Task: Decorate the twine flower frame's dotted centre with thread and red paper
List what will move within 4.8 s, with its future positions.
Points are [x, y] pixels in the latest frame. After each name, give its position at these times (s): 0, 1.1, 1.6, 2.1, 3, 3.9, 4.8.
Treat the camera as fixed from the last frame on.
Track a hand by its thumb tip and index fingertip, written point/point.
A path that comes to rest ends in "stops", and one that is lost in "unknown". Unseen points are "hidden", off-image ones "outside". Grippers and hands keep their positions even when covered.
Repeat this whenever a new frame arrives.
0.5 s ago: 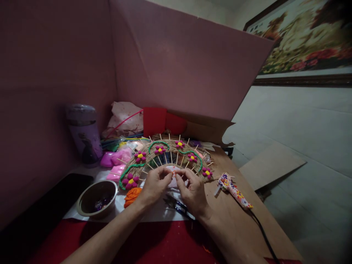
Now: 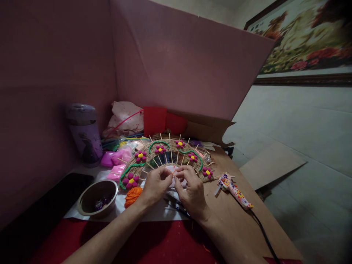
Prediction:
right hand: [177, 177]/[175, 179] [177, 177]/[174, 177] [176, 178]/[173, 177] [180, 171]/[180, 177] stops

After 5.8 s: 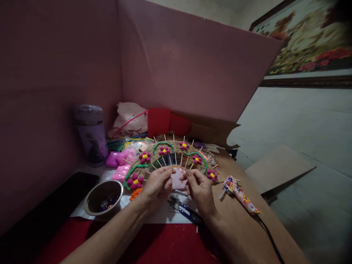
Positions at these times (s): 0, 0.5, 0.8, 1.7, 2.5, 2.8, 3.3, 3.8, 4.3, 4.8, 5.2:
short orange thread: [175, 172] [167, 170] [166, 168] [167, 168] [177, 177] stops
left hand: [176, 167]/[175, 174] [175, 179]/[172, 170] [174, 171]/[171, 167] [176, 168]/[168, 167] [181, 174]/[182, 175] [181, 169]/[178, 180] [183, 175]/[181, 180] [180, 171]/[179, 179] [181, 171]/[179, 180] [180, 171]/[176, 180] [180, 170]/[174, 183]
right hand: [187, 171]/[183, 178] [172, 181]/[172, 187] [173, 181]/[175, 188] [174, 195]/[175, 199] [186, 180]/[183, 165] [182, 175]/[179, 176] [184, 174]/[181, 175] [183, 176]/[180, 171] [182, 175]/[179, 177] [183, 174]/[181, 176] [181, 177]/[178, 178]

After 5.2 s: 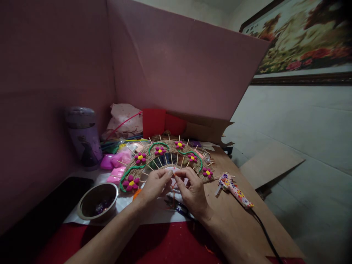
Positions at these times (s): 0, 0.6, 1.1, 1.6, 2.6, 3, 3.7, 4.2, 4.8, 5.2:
thin wooden skewer: hidden hidden hidden hidden hidden hidden [234, 147] [181, 175] [182, 179] [197, 196]
left hand: [175, 170]/[170, 183] [178, 175]/[173, 179] [173, 171]/[168, 175] [174, 173]/[168, 177] [177, 176]/[170, 179] [176, 175]/[171, 179] [176, 176]/[170, 179] [174, 173]/[171, 175] [170, 170]/[165, 173] [176, 176]/[172, 175]
right hand: [176, 176]/[174, 177] [178, 176]/[174, 176] [193, 164]/[191, 168] unknown

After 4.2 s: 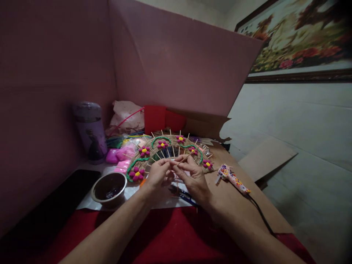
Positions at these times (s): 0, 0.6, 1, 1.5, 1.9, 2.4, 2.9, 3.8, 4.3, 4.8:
thin wooden skewer: [184, 162] [185, 166] [199, 180] [198, 183] [198, 183] [197, 182] [201, 174] [201, 181] stops
right hand: [176, 166]/[170, 163] [175, 168]/[171, 167] [186, 172]/[184, 171] [185, 173]/[183, 172] [185, 172]/[183, 171] [186, 173]/[182, 171] [192, 164]/[190, 164] [187, 172]/[185, 171] stops

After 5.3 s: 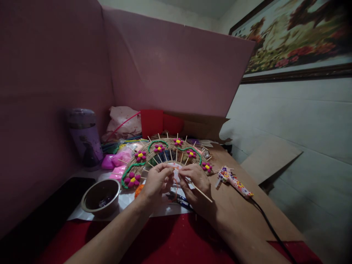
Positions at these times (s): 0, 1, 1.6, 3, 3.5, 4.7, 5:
thin wooden skewer: [194, 186] [193, 187] [192, 188] [198, 179] [200, 170] [196, 172] [211, 168]
right hand: [183, 178]/[179, 177] [182, 178]/[178, 178] [182, 179]/[177, 178] [182, 173]/[181, 177] [188, 165]/[188, 169] [186, 168]/[185, 170] [197, 164]/[195, 165]

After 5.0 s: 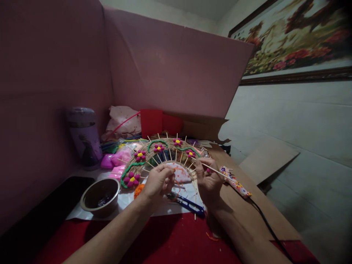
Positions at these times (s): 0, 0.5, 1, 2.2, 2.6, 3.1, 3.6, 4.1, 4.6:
thin wooden skewer: [211, 168] [198, 179] [198, 180] [200, 181] [197, 180] [211, 172] [199, 181] [208, 183] [200, 183]
right hand: [197, 164]/[194, 165] [183, 175]/[180, 174] [182, 175]/[180, 174] [183, 175]/[182, 174] [182, 174]/[181, 175] [193, 166]/[192, 166] [183, 176]/[181, 175] [188, 173]/[187, 172] [182, 176]/[181, 177]

